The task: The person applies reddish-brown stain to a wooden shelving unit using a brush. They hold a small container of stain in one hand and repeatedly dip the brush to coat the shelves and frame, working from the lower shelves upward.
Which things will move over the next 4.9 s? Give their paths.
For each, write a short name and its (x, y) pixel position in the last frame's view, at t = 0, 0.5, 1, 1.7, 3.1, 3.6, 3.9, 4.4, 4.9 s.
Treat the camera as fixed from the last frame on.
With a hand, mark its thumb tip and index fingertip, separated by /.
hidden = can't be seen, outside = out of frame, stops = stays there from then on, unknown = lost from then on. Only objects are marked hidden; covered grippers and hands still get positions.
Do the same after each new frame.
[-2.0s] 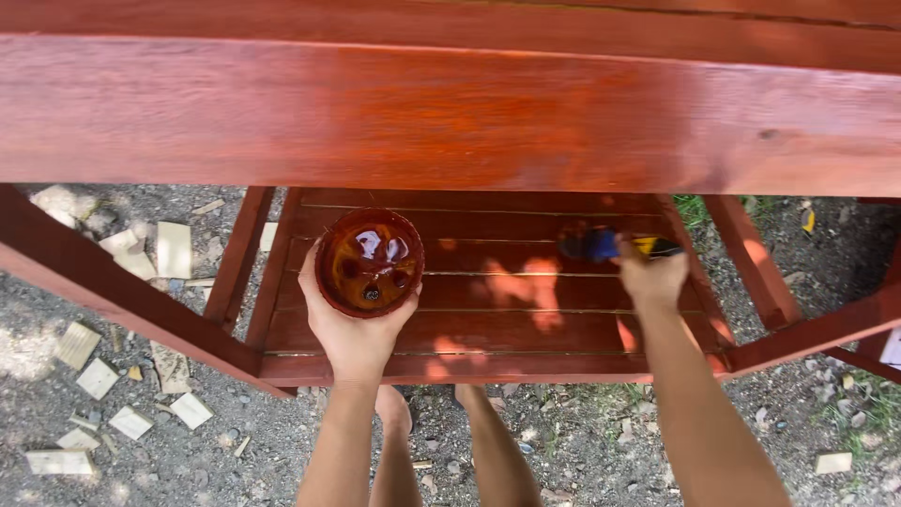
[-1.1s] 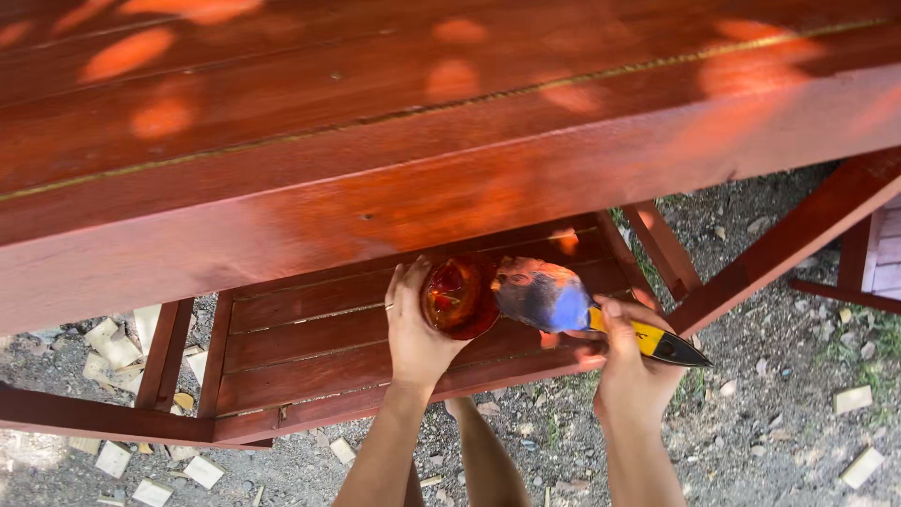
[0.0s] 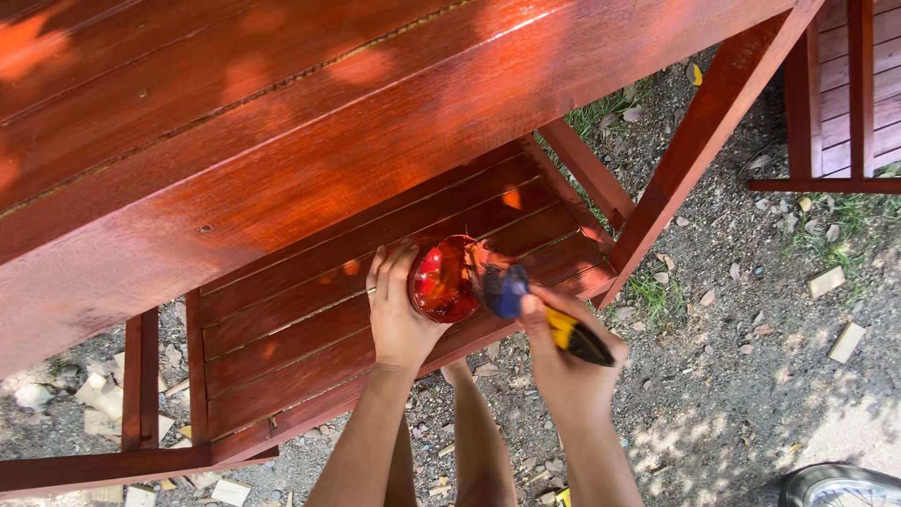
red-stained plastic cup: (446, 279) (456, 262) (522, 290) (692, 282) (717, 164) (772, 32) outside hidden hidden
blue and yellow paintbrush: (532, 304) (669, 314) (777, 314) (793, 187) outside outside outside hidden hidden
left hand: (464, 302)/(413, 245) (476, 286)/(419, 227) (533, 314)/(490, 251) (705, 307)/(638, 268) (740, 162)/(665, 172) (817, 58)/(696, 42) outside unknown
right hand: (528, 303)/(531, 290) (719, 330)/(695, 315) (805, 357)/(776, 328) (885, 195)/(818, 179) outside outside outside unknown

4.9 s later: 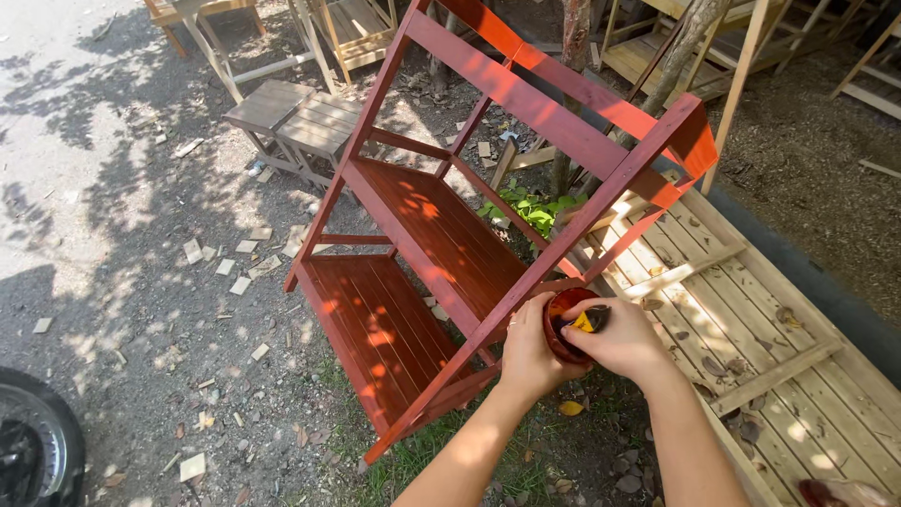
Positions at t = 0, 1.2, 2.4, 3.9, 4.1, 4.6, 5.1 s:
red-stained plastic cup: (570, 324) (544, 198) (465, 212) (234, 180) (139, 175) (79, 221) (81, 205)
blue and yellow paintbrush: (581, 324) (563, 182) (477, 188) (243, 115) (148, 110) (71, 145) (76, 142)
red-brown wooden shelving unit: (450, 246) (462, 227) (471, 231) (412, 246) (380, 246) (330, 291) (325, 290)
left hand: (585, 366)/(556, 297) (569, 228)/(520, 182) (504, 227)/(436, 206) (309, 188)/(168, 180) (222, 185)/(49, 184) (174, 210)/outside (167, 203)/outside
right hand: (568, 331)/(573, 315) (691, 138)/(688, 135) (623, 105)/(609, 109) (405, 205)/(411, 165) (389, 225)/(412, 190) (241, 296)/(270, 247) (233, 308)/(262, 261)

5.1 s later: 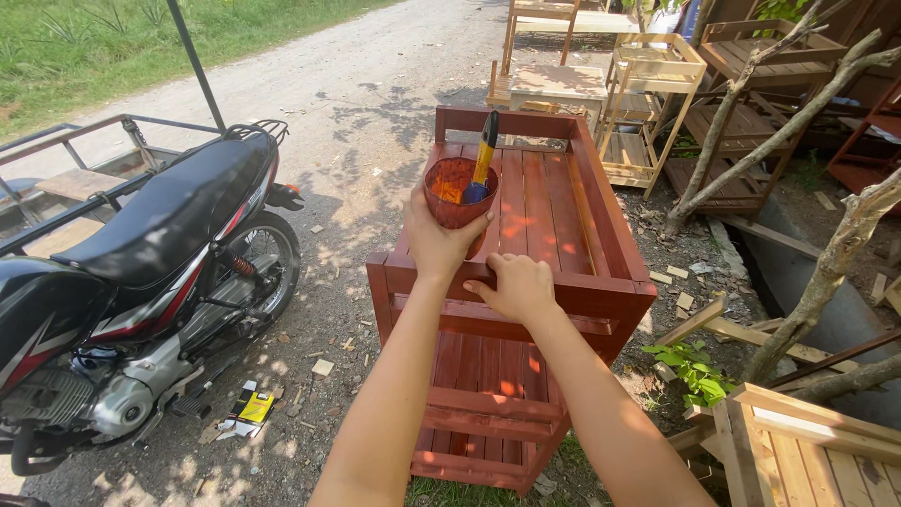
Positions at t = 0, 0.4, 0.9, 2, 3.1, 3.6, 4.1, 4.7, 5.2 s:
red-stained plastic cup: (460, 192) (442, 189) (455, 117) (457, 127) (468, 188) (474, 167) (479, 167) (476, 181) (486, 172)
blue and yellow paintbrush: (481, 165) (463, 161) (476, 94) (474, 107) (480, 173) (489, 153) (491, 155) (488, 171) (499, 163)
red-brown wooden shelving unit: (500, 324) (496, 326) (490, 289) (487, 190) (495, 236) (498, 232) (499, 229) (487, 240) (493, 236)
left hand: (492, 211)/(430, 175) (476, 208)/(408, 174) (490, 137)/(421, 94) (480, 143)/(436, 113) (484, 199)/(449, 178) (491, 177)/(461, 160) (495, 178)/(462, 159) (491, 193)/(457, 170) (501, 186)/(469, 161)
right hand: (467, 286)/(497, 272) (469, 289)/(498, 266) (476, 244)/(503, 228) (486, 63)/(495, 59) (485, 233)/(502, 215) (490, 234)/(506, 215) (511, 230)/(537, 231) (495, 241)/(524, 247) (501, 235)/(530, 246)

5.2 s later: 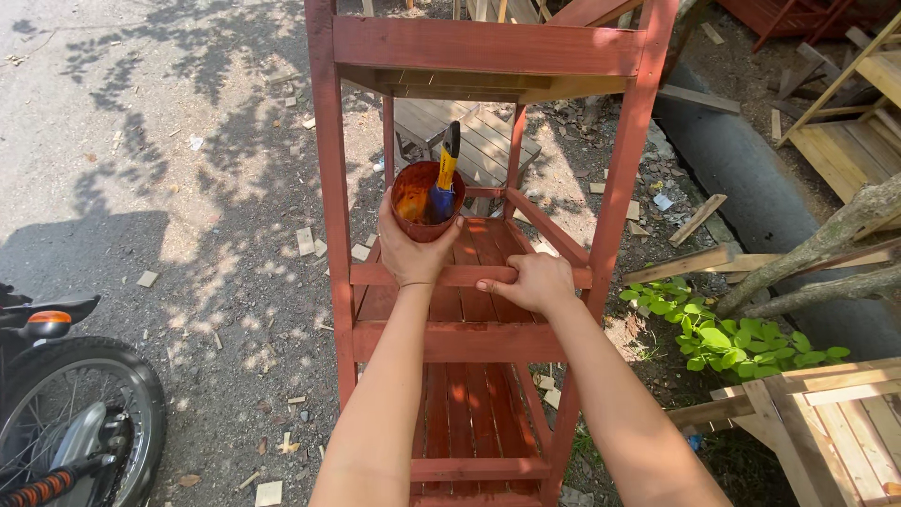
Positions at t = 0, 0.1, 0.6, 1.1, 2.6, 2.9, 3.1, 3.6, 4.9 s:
red-stained plastic cup: (427, 200) (430, 195) (429, 145) (435, 136) (434, 157) (438, 185) (430, 187) (443, 188) (451, 67)
blue and yellow paintbrush: (445, 176) (449, 172) (448, 122) (451, 115) (455, 138) (462, 165) (431, 195) (457, 197) (530, 49)
red-brown wooden shelving unit: (465, 289) (465, 282) (464, 241) (465, 234) (465, 218) stops
left hand: (460, 218)/(388, 186) (463, 217)/(393, 182) (459, 167)/(397, 131) (466, 157)/(403, 122) (461, 183)/(400, 140) (461, 206)/(404, 158) (453, 212)/(394, 165) (460, 220)/(408, 160) (466, 106)/(429, 42)
right hand: (480, 290)/(521, 285) (477, 278)/(519, 273) (472, 223)/(505, 219) (476, 215)/(506, 214) (478, 192)/(485, 136) (453, 165)/(463, 148) (431, 209)/(433, 186) (446, 198)/(453, 183) (564, 34)/(553, 40)

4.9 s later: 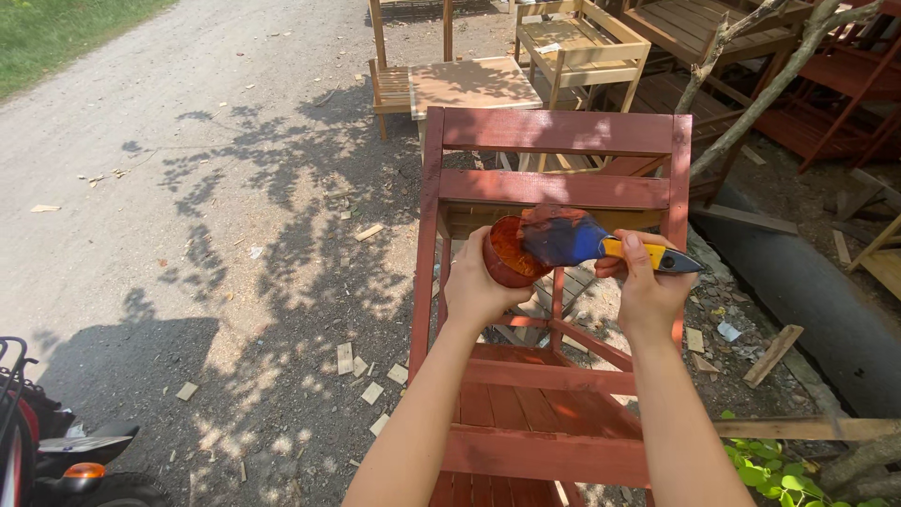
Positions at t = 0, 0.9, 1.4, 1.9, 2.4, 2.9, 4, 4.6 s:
red-stained plastic cup: (515, 253) (627, 254) (619, 216) (601, 244) (596, 257) (589, 286) (588, 331) (608, 350)
blue and yellow paintbrush: (598, 244) (730, 265) (734, 135) (734, 191) (729, 196) (735, 219) (704, 338) (688, 245)
left hand: (529, 291)/(494, 230) (659, 286)/(609, 234) (648, 244)/(593, 198) (625, 274)/(575, 227) (623, 289)/(568, 237) (617, 318)/(562, 267) (624, 365)/(563, 309) (650, 391)/(574, 326)
right hand: (636, 236)/(623, 237) (750, 264)/(741, 252) (742, 123)/(747, 113) (741, 179)/(742, 170) (733, 189)/(733, 178) (735, 211)/(737, 199) (700, 335)/(702, 324) (692, 266)/(682, 229)

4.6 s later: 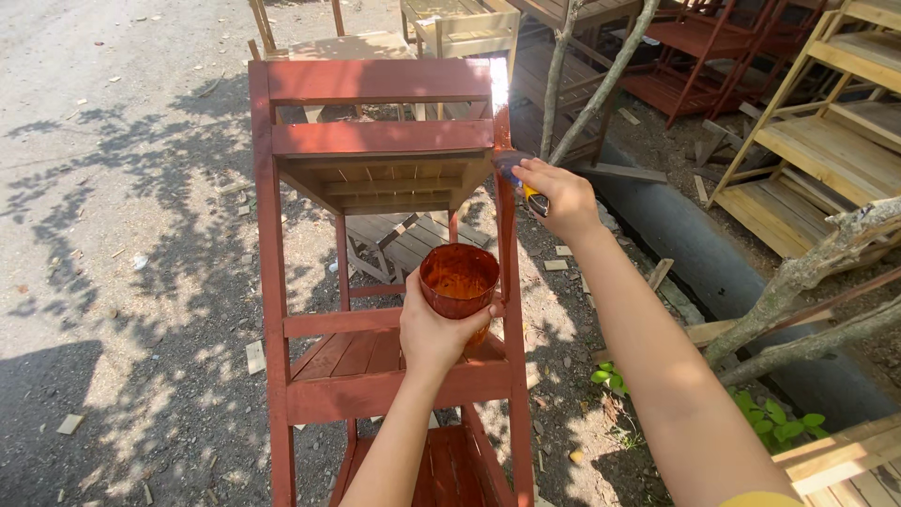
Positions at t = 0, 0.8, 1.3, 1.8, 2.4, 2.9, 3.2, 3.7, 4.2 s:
red-stained plastic cup: (459, 280) (469, 359) (467, 445) (481, 434) (472, 427) (471, 382) (462, 323) (457, 240) (456, 254)
blue and yellow paintbrush: (521, 180) (529, 347) (535, 481) (553, 292) (540, 388) (530, 363) (526, 294) (530, 163) (517, 191)
left hand: (494, 309)/(430, 264) (505, 390)/(441, 340) (498, 473)/(434, 430) (515, 462)/(446, 418) (507, 455)/(437, 415) (509, 402)/(437, 367) (495, 343)/(427, 311) (490, 261)/(428, 228) (492, 275)/(425, 243)
right hand: (529, 200)/(512, 165) (549, 374)/(521, 342) (542, 498)/(526, 470) (543, 281)/(548, 270) (537, 393)/(536, 376) (528, 366)/(525, 351) (522, 293)/(524, 282) (526, 163)/(526, 151) (516, 203)/(511, 184)

